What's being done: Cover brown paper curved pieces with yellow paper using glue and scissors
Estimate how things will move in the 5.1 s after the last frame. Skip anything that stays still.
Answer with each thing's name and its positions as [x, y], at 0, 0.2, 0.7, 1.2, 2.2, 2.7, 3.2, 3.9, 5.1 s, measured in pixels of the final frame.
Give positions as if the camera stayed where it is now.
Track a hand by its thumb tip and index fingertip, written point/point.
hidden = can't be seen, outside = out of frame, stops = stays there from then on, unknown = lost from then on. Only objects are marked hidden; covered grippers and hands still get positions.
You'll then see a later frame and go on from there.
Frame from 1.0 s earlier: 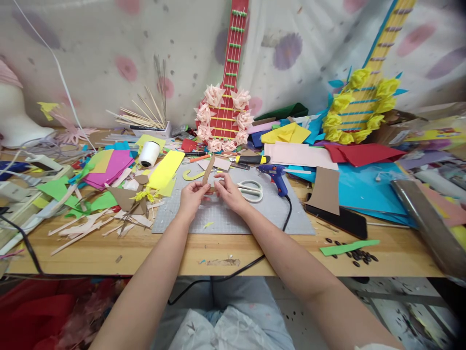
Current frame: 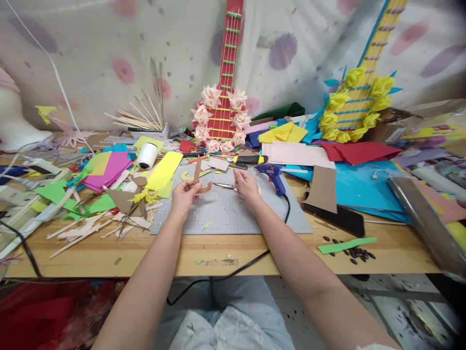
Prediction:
brown hook-shaped paper piece: [197, 175] [180, 171] [210, 194] [207, 196] [213, 196] [212, 189] [251, 164] [232, 167] [215, 186]
left hand: [201, 183]/[197, 183] [182, 178]/[181, 177] [202, 189]/[204, 194] [190, 183]/[189, 185] [212, 198]/[213, 190] [215, 189]/[216, 180] [241, 194]/[237, 182] [191, 190]/[189, 175] [165, 171]/[163, 172]
right hand: [234, 170]/[235, 181] [230, 176]/[235, 177] [233, 176]/[239, 182] [237, 183]/[235, 179] [238, 172]/[240, 179] [235, 172]/[232, 176] [255, 168]/[255, 166] [244, 171]/[245, 169] [228, 181]/[229, 177]

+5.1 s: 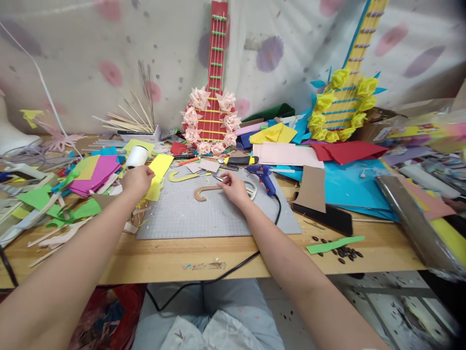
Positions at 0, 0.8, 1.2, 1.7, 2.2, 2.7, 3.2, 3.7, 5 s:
brown hook-shaped paper piece: [206, 189] [208, 192] [208, 192] [208, 192] [208, 192] [208, 192] [208, 189] [214, 173] [215, 178]
small yellow paper rectangle: [138, 145] [138, 145] [138, 145] [138, 145] [169, 151] [211, 160] [225, 176] [208, 192] [207, 195]
left hand: [155, 175]/[152, 176] [151, 161]/[147, 159] [166, 146]/[155, 147] [161, 144]/[150, 142] unknown
right hand: [218, 184]/[219, 179] [225, 172]/[228, 182] [221, 173]/[224, 175] [222, 173]/[224, 176] [221, 175]/[222, 179] [224, 167]/[220, 170] [228, 171]/[233, 165] [211, 186]/[214, 173] [210, 179]/[221, 163]

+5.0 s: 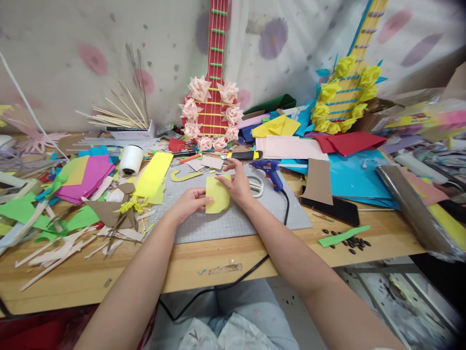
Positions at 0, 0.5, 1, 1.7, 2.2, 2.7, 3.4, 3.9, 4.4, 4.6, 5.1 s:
brown hook-shaped paper piece: [221, 175] hidden hidden hidden hidden hidden [207, 200] [203, 190] [179, 180] stops
small yellow paper rectangle: [217, 194] [215, 192] [216, 190] [216, 190] [216, 191] [213, 193] [215, 208] [211, 207] stops
blue hot glue gun: [269, 169] [269, 169] [269, 169] [269, 169] [269, 169] [269, 169] [269, 169] [269, 168] [257, 159] [226, 171] [220, 183]
left hand: [216, 201]/[219, 195] [217, 200]/[219, 196] [215, 199]/[218, 194] [212, 197]/[216, 193] [206, 195]/[210, 193] [201, 192]/[203, 191] [201, 204]/[203, 200] [205, 194]/[202, 193] [174, 178]/[181, 176] [174, 181]/[180, 177] [176, 183]/[180, 178]
right hand: [216, 177]/[227, 159] [219, 178]/[224, 172] [221, 177]/[226, 172] [225, 174]/[228, 176] [224, 175]/[227, 177] [224, 177]/[224, 175] [233, 184]/[231, 180] [268, 177]/[277, 174] [251, 169]/[250, 169] [224, 180]/[225, 187] [219, 190]/[221, 192]

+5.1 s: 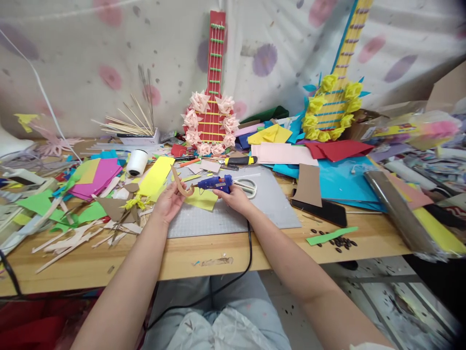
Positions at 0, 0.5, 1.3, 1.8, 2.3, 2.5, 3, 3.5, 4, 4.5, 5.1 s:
brown hook-shaped paper piece: [179, 185] [179, 184] [179, 184] [179, 184] [177, 184] [176, 184] [177, 183] [181, 183] [189, 186] stops
left hand: [176, 183]/[180, 179] [176, 182]/[180, 179] [177, 181]/[180, 179] [176, 181]/[180, 179] [174, 181]/[178, 179] [174, 182]/[178, 179] [174, 182]/[179, 179] [182, 182]/[184, 181] [188, 184]/[191, 185] [187, 183]/[191, 191] [188, 184]/[196, 187]

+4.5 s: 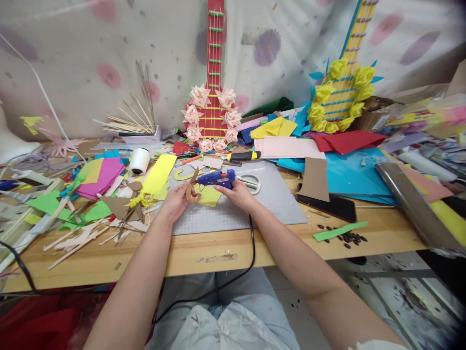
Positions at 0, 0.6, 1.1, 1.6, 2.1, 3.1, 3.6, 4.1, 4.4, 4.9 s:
blue hot glue gun: [219, 178] [222, 175] [228, 170] [228, 171] [226, 174] [224, 176] [226, 174] [228, 171] [222, 178] [220, 179]
right hand: [215, 186]/[218, 186] [218, 182]/[221, 182] [222, 177]/[226, 179] [223, 178]/[227, 180] [221, 180]/[226, 183] [220, 183]/[224, 185] [221, 182]/[223, 183] [223, 179]/[225, 182] [219, 185]/[221, 185] [217, 187]/[218, 184]

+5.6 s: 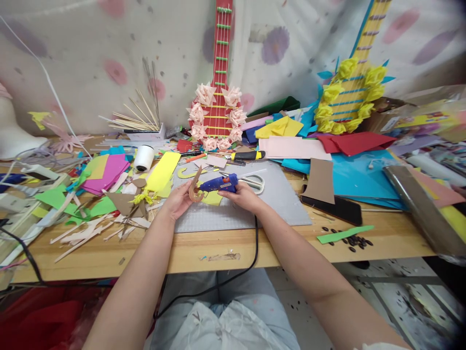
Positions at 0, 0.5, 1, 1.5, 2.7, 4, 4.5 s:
brown hook-shaped paper piece: [193, 185] [192, 183] [189, 183] [188, 182] [165, 177] [190, 182] hidden
small yellow paper rectangle: [212, 198] [212, 198] [212, 198] [212, 198] [212, 198] [203, 185] [197, 185]
blue hot glue gun: [221, 183] [219, 185] [221, 186] [224, 184] [270, 170] stops
left hand: [193, 181]/[198, 182] [191, 180]/[196, 181] [187, 179]/[194, 180] [185, 180]/[192, 178] [160, 175]/[167, 171] [186, 180]/[190, 177] [194, 183]/[198, 179]
right hand: [219, 193]/[218, 188] [218, 195]/[217, 189] [219, 196]/[218, 190] [221, 193]/[220, 187] [235, 190]/[239, 189] [203, 168]/[206, 165] [204, 169]/[208, 166]

